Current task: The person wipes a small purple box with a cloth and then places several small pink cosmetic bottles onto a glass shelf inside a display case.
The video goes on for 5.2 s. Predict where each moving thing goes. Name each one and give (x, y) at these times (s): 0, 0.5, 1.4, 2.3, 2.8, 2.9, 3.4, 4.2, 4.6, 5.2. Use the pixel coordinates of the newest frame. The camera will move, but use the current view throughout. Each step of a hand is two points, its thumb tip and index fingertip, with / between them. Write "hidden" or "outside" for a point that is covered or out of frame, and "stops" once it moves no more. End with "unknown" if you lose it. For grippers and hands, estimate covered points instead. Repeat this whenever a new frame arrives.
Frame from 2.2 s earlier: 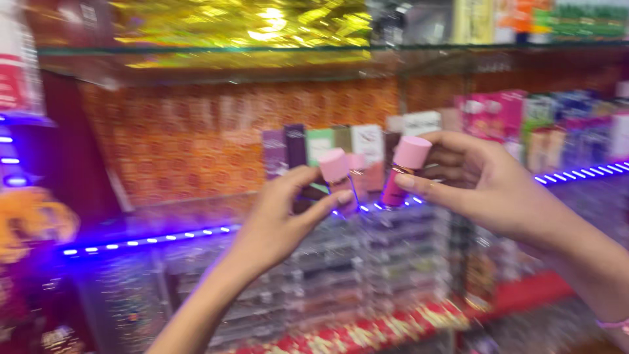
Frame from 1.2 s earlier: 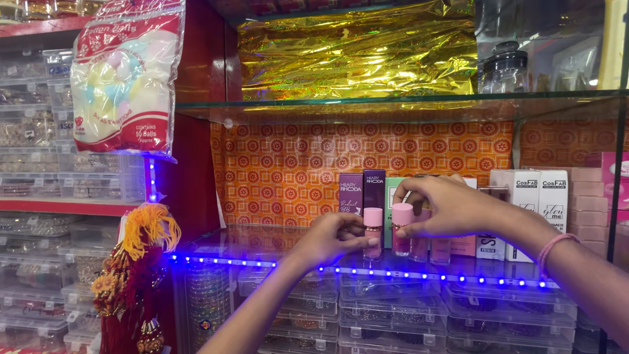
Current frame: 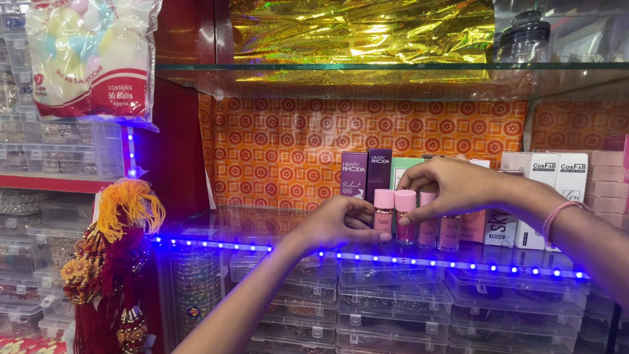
left hand: (383, 240)/(385, 224) (384, 239)/(386, 224) (386, 242)/(388, 225) (387, 241)/(388, 224) (387, 242)/(387, 227) (389, 244)/(389, 229) (395, 247)/(399, 232) (387, 244)/(386, 231) (386, 236)/(380, 219) (385, 228)/(378, 205)
right hand: (403, 226)/(400, 203) (406, 225)/(398, 220) (406, 226)/(398, 221) (422, 241)/(399, 216) (421, 241)/(405, 213) (423, 240)/(409, 214) (413, 240)/(401, 222) (436, 244)/(412, 208) (452, 244)/(434, 225) (452, 245)/(426, 216)

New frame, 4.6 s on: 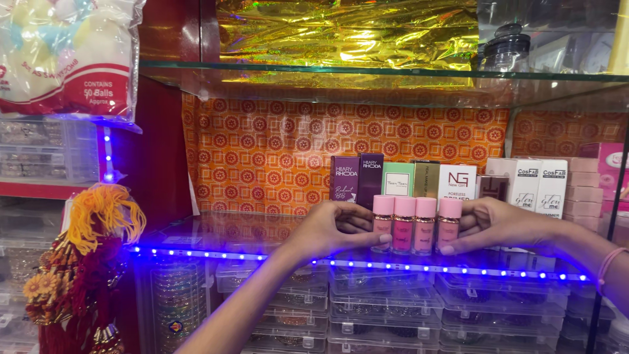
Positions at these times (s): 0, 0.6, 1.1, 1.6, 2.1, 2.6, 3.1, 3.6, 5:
left hand: (382, 241)/(374, 224) (381, 234)/(371, 210) (373, 210)/(359, 185) (350, 181)/(337, 163) unknown
right hand: (446, 248)/(426, 230) (446, 250)/(418, 221) (442, 253)/(424, 229) (503, 266)/(489, 230) unknown

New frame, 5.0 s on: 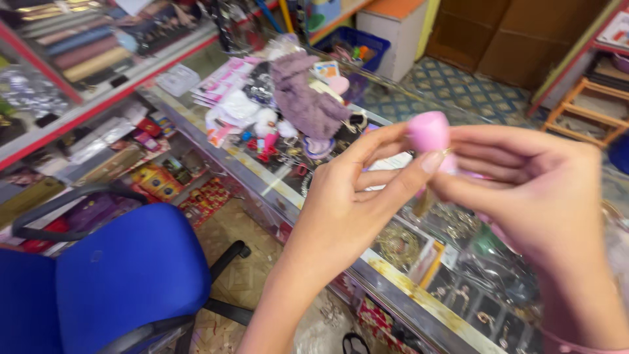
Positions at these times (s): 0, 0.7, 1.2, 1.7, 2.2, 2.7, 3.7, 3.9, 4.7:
right hand: (440, 173)/(448, 130) outside unknown

